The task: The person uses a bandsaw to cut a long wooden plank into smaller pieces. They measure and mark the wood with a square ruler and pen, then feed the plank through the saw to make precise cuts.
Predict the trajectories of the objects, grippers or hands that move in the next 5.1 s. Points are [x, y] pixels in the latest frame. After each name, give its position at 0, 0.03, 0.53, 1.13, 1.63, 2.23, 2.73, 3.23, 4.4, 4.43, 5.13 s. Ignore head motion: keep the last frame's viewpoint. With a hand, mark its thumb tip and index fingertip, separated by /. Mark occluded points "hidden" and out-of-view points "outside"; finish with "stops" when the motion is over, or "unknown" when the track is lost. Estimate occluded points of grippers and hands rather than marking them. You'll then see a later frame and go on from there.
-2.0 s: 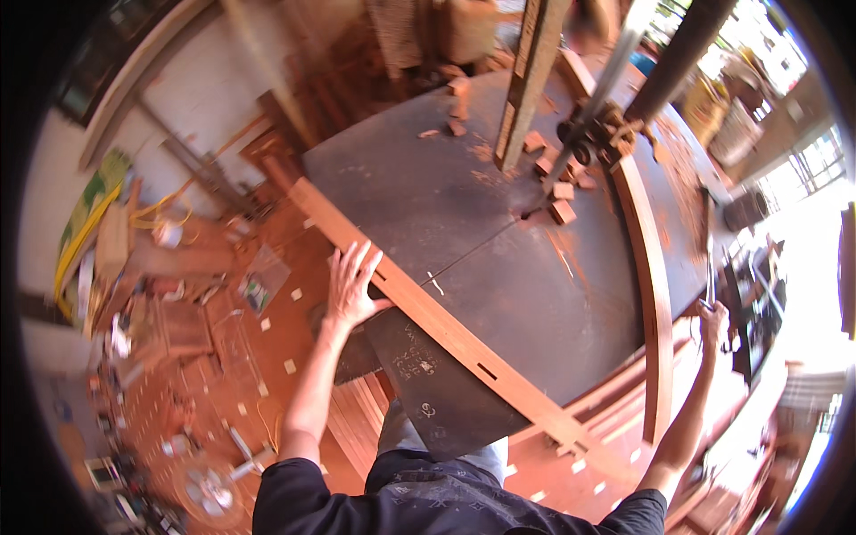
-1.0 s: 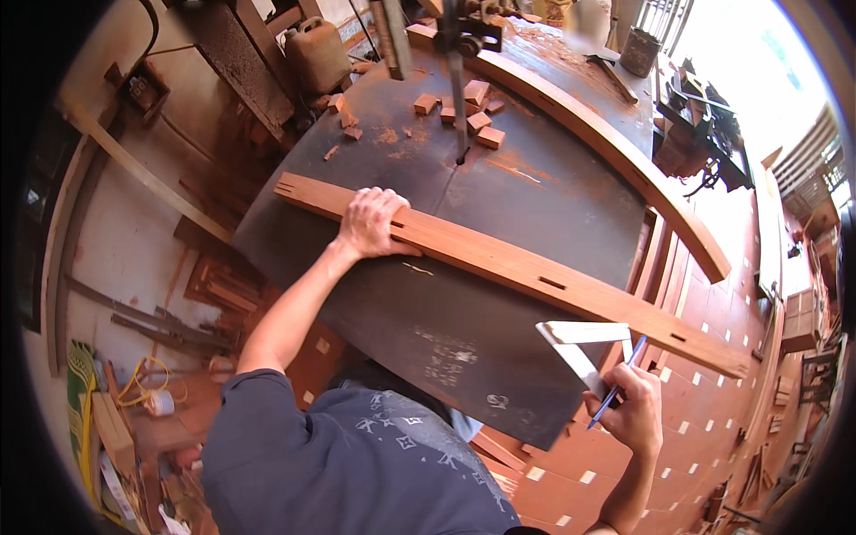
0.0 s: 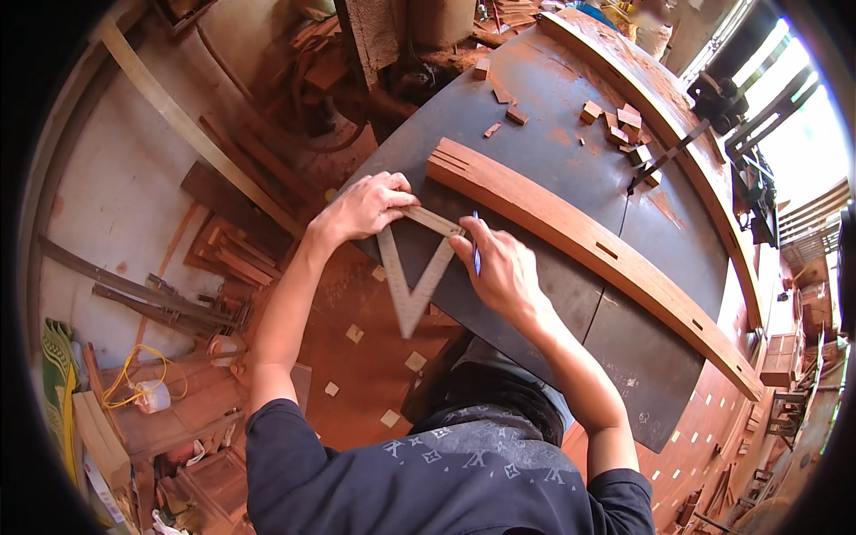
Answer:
long slotted wooden plank: [588, 238] [588, 238] [588, 238] [588, 238] [588, 238] [629, 268] [672, 300] [687, 289] [689, 273] stops
metal triangular square ruler: [415, 258] [408, 256] [407, 232] stops
blue ballpoint pen: [476, 243] [472, 245] [439, 195] [449, 206] stops
left hand: [404, 217]/[417, 205] [399, 212]/[413, 201] [401, 231]/[412, 201] [521, 322]/[518, 316] [491, 364]/[484, 358] [536, 240]/[554, 192] [584, 264]/[587, 222] [660, 271]/[667, 237] [666, 254]/[672, 222] stops
right hand: [454, 246]/[468, 241] [454, 235]/[473, 238] [453, 215]/[463, 214] [593, 349]/[598, 346] [666, 454]/[660, 456] [569, 426]/[566, 439] [718, 390]/[698, 389] [744, 331]/[734, 322] [741, 319]/[738, 314] stops

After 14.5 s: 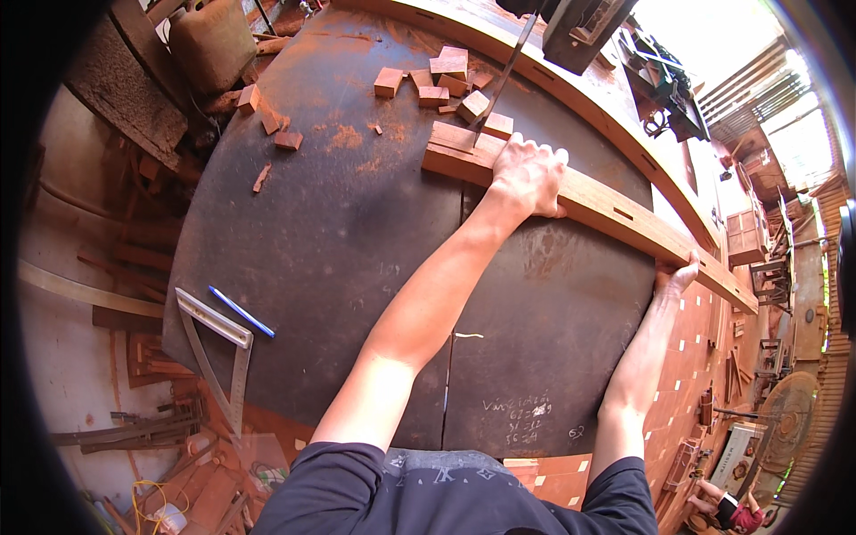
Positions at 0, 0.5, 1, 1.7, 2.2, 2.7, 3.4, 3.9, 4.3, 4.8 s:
long slotted wooden plank: [605, 207] [616, 211] [617, 210] [616, 210] [615, 208] [614, 205] [633, 238] [740, 320] [762, 325] [778, 329]
small thin wooden offcut: hidden hidden hidden hidden hidden hidden [455, 183] [455, 183] [453, 175] [421, 131]
left hand: [560, 212]/[551, 165] [573, 215]/[565, 169] [576, 214]/[568, 169] [576, 212]/[568, 168] [575, 211]/[568, 167] [575, 212]/[566, 166] [588, 245]/[581, 194] [638, 337]/[634, 275] [449, 189]/[446, 182] [389, 130]/[384, 129]
right hand: [695, 250]/[685, 237] [695, 251]/[689, 239] [697, 250]/[690, 237] [694, 249]/[690, 237] [694, 249]/[691, 238] [694, 247]/[689, 235] [715, 267]/[710, 251] unknown

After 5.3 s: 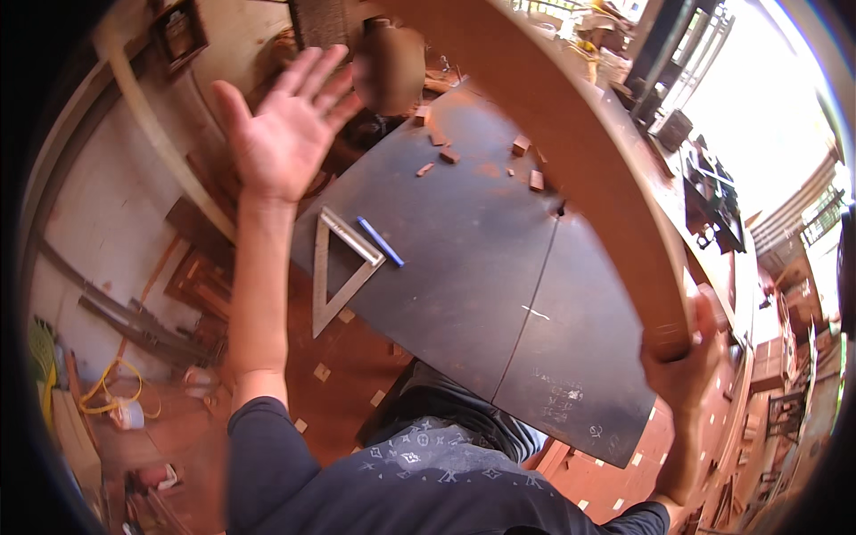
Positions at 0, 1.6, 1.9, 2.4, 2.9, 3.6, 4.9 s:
long slotted wooden plank: [582, 154] [542, 298] [545, 305] [523, 306] stops
metal triangular square ruler: [342, 263] [340, 255] [338, 249] [307, 229] [290, 257] [434, 287] [426, 296]
blue ballpoint pen: [380, 242] [380, 242] [380, 242] [355, 235] [447, 209] [494, 255] [430, 225]
left hand: [214, 81]/[322, 44] [365, 285]/[354, 279] [362, 283]/[350, 273] [308, 249]/[307, 245] [245, 257]/[270, 261] [422, 277]/[433, 291] [424, 279]/[435, 292]
right hand: [654, 337]/[701, 292] [572, 312]/[576, 289] [576, 309]/[583, 298] [371, 247]/[372, 236] [438, 206]/[431, 183] [474, 256]/[474, 239] [410, 249]/[416, 249]

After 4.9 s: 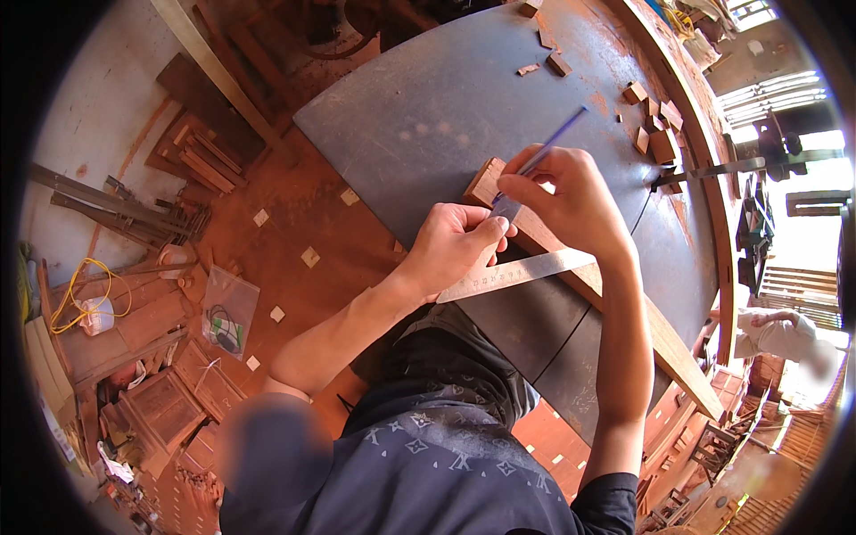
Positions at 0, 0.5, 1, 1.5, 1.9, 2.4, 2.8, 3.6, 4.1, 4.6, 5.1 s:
long slotted wooden plank: [588, 278] [588, 278] [588, 278] [588, 278] [611, 295] [608, 299] [597, 300] stops
metal triangular square ruler: [511, 249] [511, 250] [516, 245] [517, 241] [548, 244] [565, 257] [524, 251] [515, 244] [517, 246] [510, 254] [512, 253]
blue ballpoint pen: [542, 154] [527, 144] [548, 119] [571, 125] [635, 256] [649, 273] [612, 252] [601, 242] [610, 197] [528, 147] [528, 146]
left hand: [507, 220]/[512, 238] [506, 221]/[512, 239] [505, 221]/[510, 237] [502, 217]/[504, 241] [527, 216]/[518, 180] [473, 220]/[501, 181] [464, 199]/[470, 182] [499, 228]/[499, 250] [497, 229]/[498, 248] stops
right hand: [508, 178]/[509, 176] [500, 182]/[504, 179] [522, 147]/[527, 151] [542, 142]/[544, 145] [594, 229]/[608, 208] [612, 245]/[621, 226] [578, 229]/[586, 209] [560, 223]/[566, 201] [567, 188]/[562, 167] [495, 184]/[501, 182] [498, 182]/[503, 178]

